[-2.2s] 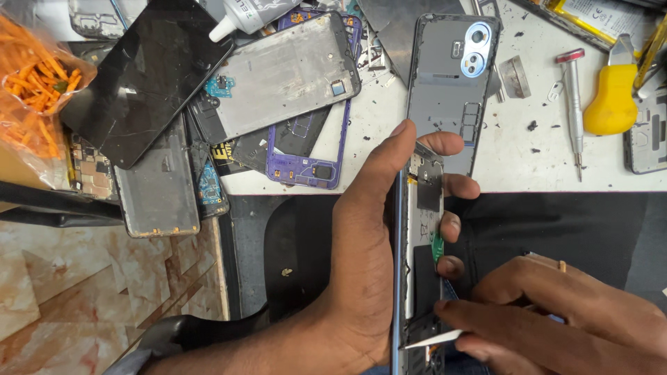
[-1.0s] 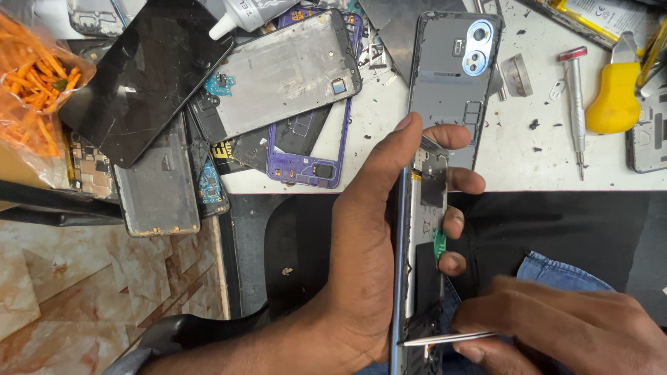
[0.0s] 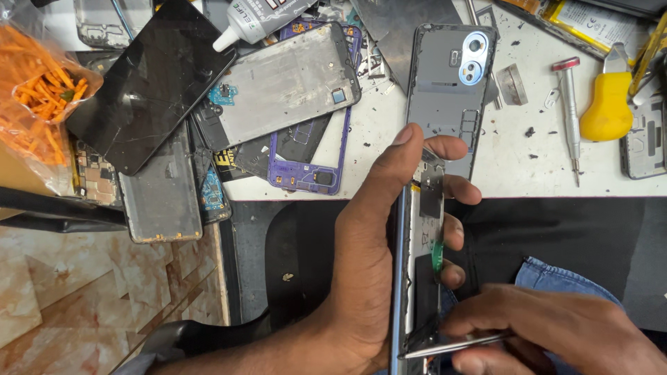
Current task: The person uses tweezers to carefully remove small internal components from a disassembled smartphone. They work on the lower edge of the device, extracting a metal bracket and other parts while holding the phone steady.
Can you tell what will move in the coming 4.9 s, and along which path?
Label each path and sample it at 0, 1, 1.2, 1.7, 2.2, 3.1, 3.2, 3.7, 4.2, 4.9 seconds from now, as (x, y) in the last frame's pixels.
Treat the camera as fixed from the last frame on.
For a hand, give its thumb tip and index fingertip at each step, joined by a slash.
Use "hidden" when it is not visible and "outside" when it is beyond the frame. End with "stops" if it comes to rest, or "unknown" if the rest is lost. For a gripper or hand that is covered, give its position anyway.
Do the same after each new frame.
opened blue smartphone with exposed battery: (419, 271) (420, 273) (424, 279) (425, 277) (440, 286) (456, 293) (458, 292) (456, 287) (450, 285) (455, 275)
metal tweezers: (471, 343) (465, 341) (504, 336) (456, 350) (513, 292) hidden hidden hidden hidden outside
left hand: (398, 140)/(455, 158) (407, 138)/(464, 157) (413, 145)/(466, 161) (416, 146)/(466, 161) (428, 138)/(514, 172) (453, 161)/(538, 190) (455, 161)/(541, 190) (447, 159)/(530, 184) (442, 158)/(522, 182) (436, 154)/(536, 160)
right hand: (471, 354)/(461, 334) (467, 345)/(459, 326) (492, 346)/(472, 320) (461, 351)/(449, 332) (515, 306)/(488, 264) (557, 290)/(555, 281) (571, 282)/(568, 274) (571, 285)/(585, 268) (623, 240)/(618, 229) outside/(660, 131)

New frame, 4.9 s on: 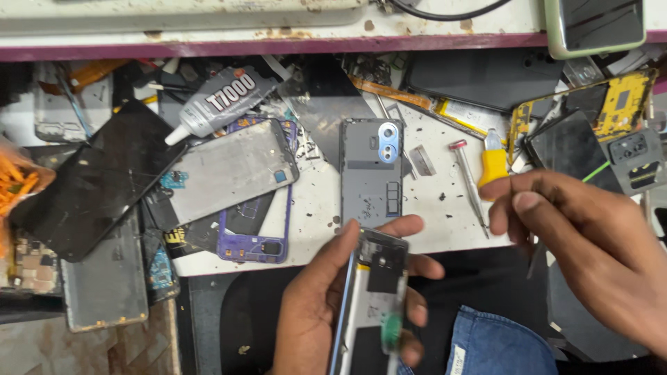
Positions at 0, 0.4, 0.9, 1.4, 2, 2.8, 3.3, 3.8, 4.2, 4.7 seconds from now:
opened blue smartphone with exposed battery: (368, 325) (395, 342) (397, 343) (400, 345) (406, 347) (409, 346) (406, 348) (408, 348) (409, 346) (400, 343)
metal tweezers: (534, 255) (556, 190) (491, 258) (443, 283) (439, 284) (464, 288) (464, 289) (464, 289) (449, 275) (424, 275)
left hand: (341, 227)/(416, 224) (355, 238)/(463, 248) (347, 245)/(445, 246) (352, 257)/(439, 263) (361, 256)/(450, 259) (369, 258)/(444, 265) (365, 263)/(439, 270) (367, 263)/(443, 269) (364, 257)/(444, 255) (344, 257)/(427, 249)
right hand: (522, 199)/(492, 197) (551, 207)/(528, 188) (496, 272)/(481, 225) (454, 309)/(454, 273) (458, 318)/(443, 279) (460, 301)/(461, 278) (459, 303)/(467, 279) (470, 306)/(472, 282) (468, 293)/(459, 254) (449, 316)/(436, 268)

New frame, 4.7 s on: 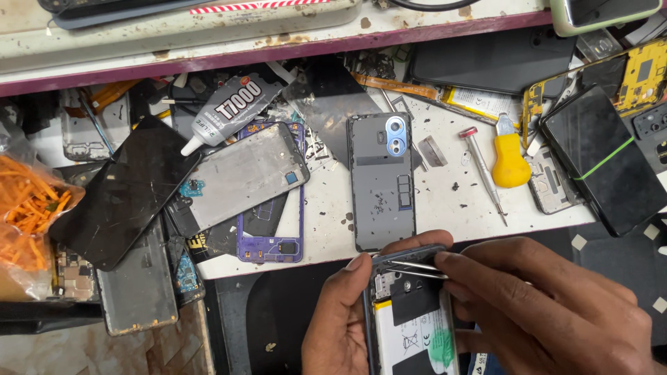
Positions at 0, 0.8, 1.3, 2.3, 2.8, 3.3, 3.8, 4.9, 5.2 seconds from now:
opened blue smartphone with exposed battery: (413, 342) (420, 348) (412, 346) (401, 323) (375, 324) (361, 332) (368, 328) (361, 318) (357, 314)
metal tweezers: (438, 272) (446, 271) (439, 263) (463, 280) (407, 310) (383, 315) (378, 340) (361, 347) (357, 346)
left hand: (354, 256)/(439, 245) (367, 262)/(452, 255) (366, 254)/(445, 248) (332, 270)/(435, 242) (306, 254)/(401, 236) (300, 252)/(391, 241) (299, 249)/(395, 238) (299, 258)/(388, 239) (288, 264)/(371, 234)
right hand: (466, 314)/(450, 264) (479, 307)/(445, 265) (479, 279)/(453, 241) (476, 297)/(479, 263) (438, 347)/(422, 313) (402, 334)/(396, 302) (399, 334)/(386, 322) (374, 368)/(355, 358) (372, 345)/(356, 345)

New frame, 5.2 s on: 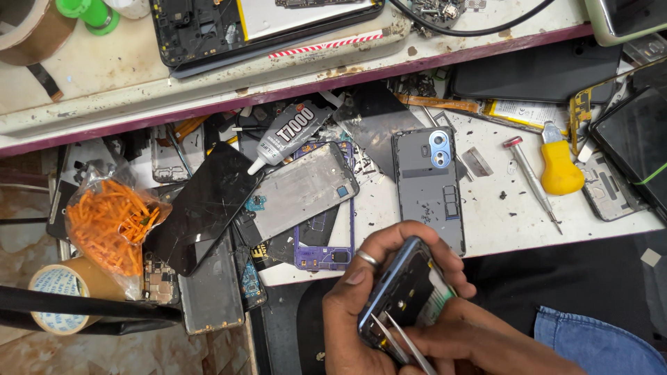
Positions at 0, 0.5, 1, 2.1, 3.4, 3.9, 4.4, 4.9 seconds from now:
metal tweezers: (415, 354) (406, 357) (404, 356) (408, 335) (400, 307) (416, 326) (413, 314) (407, 307)
left hand: (355, 260)/(427, 237) (356, 259)/(430, 237) (354, 266)/(420, 231) (352, 258)/(422, 232) (354, 254)/(411, 230) (344, 252)/(401, 230) (343, 248)/(399, 226) (355, 248)/(410, 234)
right hand: (430, 353)/(413, 354) (431, 373)/(404, 338) (429, 365)/(409, 339) (407, 359)/(400, 329) (427, 342)/(412, 300) (419, 342)/(425, 317) (409, 324)/(409, 299) (415, 316)/(415, 299)

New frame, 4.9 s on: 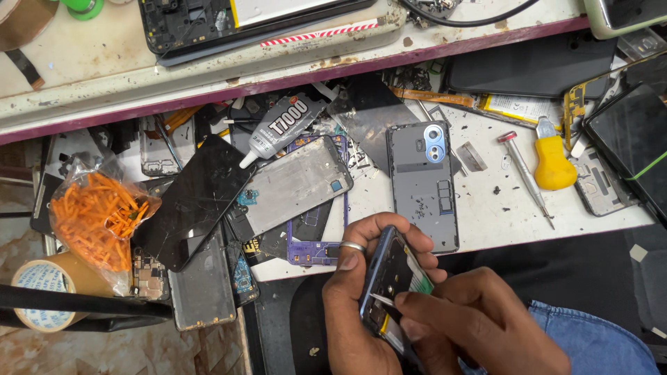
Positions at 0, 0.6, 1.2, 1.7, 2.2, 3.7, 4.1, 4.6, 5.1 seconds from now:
opened blue smartphone with exposed battery: (397, 298) (395, 297) (399, 298) (398, 303) (396, 303) (404, 323) (404, 321) stops
metal tweezers: (396, 305) (412, 323) (425, 327) (413, 312) (412, 305) (425, 286) (427, 287) (429, 291) (433, 289)
left hand: (343, 245)/(399, 230) (317, 239)/(399, 227) (323, 245)/(408, 237) (324, 251)/(407, 242) (316, 248)/(405, 234) (314, 255)/(397, 240) (311, 249)/(403, 233) (316, 243)/(408, 235) (313, 241)/(407, 229)
right hand: (404, 314)/(404, 297) (407, 340)/(416, 321) (409, 333)/(417, 309) (414, 318)/(422, 302) (425, 314)/(433, 305) (433, 296)/(436, 279) (434, 300)/(438, 283) (443, 294)/(443, 286) (444, 294)/(444, 284)

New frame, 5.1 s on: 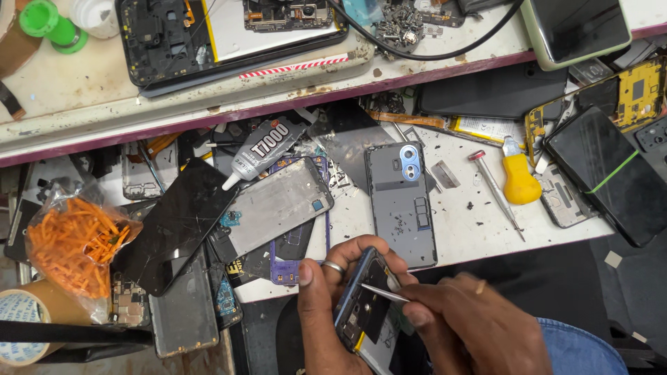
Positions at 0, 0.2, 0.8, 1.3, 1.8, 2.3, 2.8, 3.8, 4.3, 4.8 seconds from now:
opened blue smartphone with exposed battery: (377, 328) (378, 329) (376, 329) (384, 330) (377, 327) (420, 347) (428, 349) (443, 352) (436, 349) (400, 332)
metal tweezers: (404, 300) (405, 310) (407, 297) (409, 293) (400, 308) (475, 313) (536, 317) (492, 287) (600, 221) (417, 316)
left hand: (292, 258)/(379, 245) (291, 266)/(375, 248) (291, 261)/(380, 250) (296, 262)/(386, 253) (296, 257)/(379, 249) (405, 273)/(447, 268) (504, 367)/outside (497, 346)/(492, 368) (389, 251)/(483, 313) (331, 244)/(423, 263)
right hand: (415, 305)/(414, 295) (417, 301)/(412, 290) (407, 308)/(411, 292) (422, 308)/(423, 295) (415, 307)/(418, 312) (466, 289)/(458, 270) (582, 245)/(553, 243) (567, 207)/(560, 190) (574, 250)/(549, 235) (445, 348)/(419, 309)

